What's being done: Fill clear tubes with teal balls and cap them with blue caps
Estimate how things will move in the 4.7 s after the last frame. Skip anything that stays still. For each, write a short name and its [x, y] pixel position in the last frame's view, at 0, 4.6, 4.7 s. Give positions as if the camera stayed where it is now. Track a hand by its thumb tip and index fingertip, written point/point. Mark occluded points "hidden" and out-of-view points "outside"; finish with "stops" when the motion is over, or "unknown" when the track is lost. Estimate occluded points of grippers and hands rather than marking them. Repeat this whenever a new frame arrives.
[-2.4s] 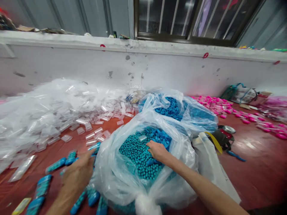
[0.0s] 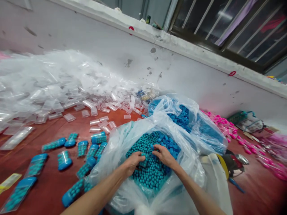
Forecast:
clear plastic tube: [143, 159] hidden [94, 162]

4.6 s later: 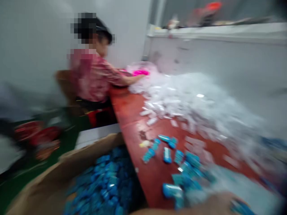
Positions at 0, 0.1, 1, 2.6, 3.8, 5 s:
clear plastic tube: hidden outside outside hidden [177, 166] [177, 166]
blue cap: hidden outside outside hidden [178, 159] [178, 159]
large plastic bag of teal balls and blue caps: [233, 194] [233, 194] [233, 194] outside outside outside

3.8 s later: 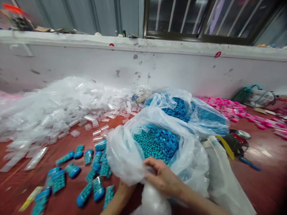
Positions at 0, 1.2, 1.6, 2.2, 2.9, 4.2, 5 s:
clear plastic tube: hidden hidden hidden hidden [146, 148] [143, 156] [143, 156]
large plastic bag of teal balls and blue caps: [156, 152] [150, 158] [149, 150] [149, 152] [152, 162] stops
right hand: [146, 176]/[142, 172] [149, 146]/[147, 148] [146, 128]/[142, 127] [143, 135]/[141, 133] [149, 147]/[146, 147] [157, 146]/[157, 144] [153, 151]/[149, 148]

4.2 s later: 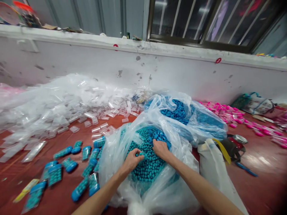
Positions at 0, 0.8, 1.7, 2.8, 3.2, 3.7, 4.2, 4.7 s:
clear plastic tube: [140, 155] [140, 154] [140, 154] [140, 159] [143, 160] [144, 163] [144, 164] [141, 165]
blue cap: hidden [145, 150] [144, 148] [143, 154] [144, 153] [145, 156] [143, 157] [141, 159]
left hand: [145, 157]/[141, 155] [143, 153]/[140, 154] [143, 151]/[142, 149] [146, 155]/[144, 151] [146, 155]/[146, 149] [149, 158]/[148, 153] [148, 158]/[148, 153] [145, 160]/[146, 157]
right hand: [154, 146]/[154, 145] [150, 150]/[147, 148] [149, 149]/[147, 151] [148, 149]/[146, 145] [140, 169]/[142, 149] [143, 174]/[142, 150] [142, 174]/[142, 150] [139, 181]/[139, 152]

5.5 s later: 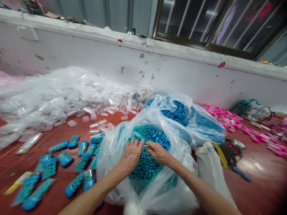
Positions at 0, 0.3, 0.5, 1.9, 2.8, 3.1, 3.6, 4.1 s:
clear plastic tube: [146, 146] [146, 156] [148, 155] [137, 160] [137, 160] [137, 160] [137, 160] [141, 151]
left hand: [138, 150]/[144, 142] [145, 160]/[145, 161] [145, 160]/[145, 162] [134, 147]/[135, 138] [124, 146]/[126, 136] [129, 145]/[129, 132] [132, 150]/[133, 143] [135, 148]/[136, 141]
right hand: [147, 149]/[145, 149] [153, 159]/[152, 160] [154, 157]/[154, 159] [146, 138]/[145, 140] [129, 137]/[130, 134] [139, 138]/[137, 136] [147, 141]/[144, 139] [145, 151]/[142, 148]

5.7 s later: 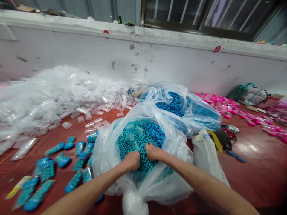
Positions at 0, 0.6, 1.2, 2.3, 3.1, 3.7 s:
clear plastic tube: hidden [139, 153] [135, 155] [132, 156] [134, 156] [134, 153]
left hand: [140, 162]/[140, 162] [141, 153]/[139, 149] [139, 153]/[137, 147] [137, 153]/[136, 154] [137, 152]/[138, 150] [139, 147]/[137, 143]
right hand: [150, 154]/[147, 150] [150, 139]/[149, 136] [148, 136]/[149, 134] [148, 141]/[147, 143] [142, 148]/[137, 149] [141, 148]/[140, 151]

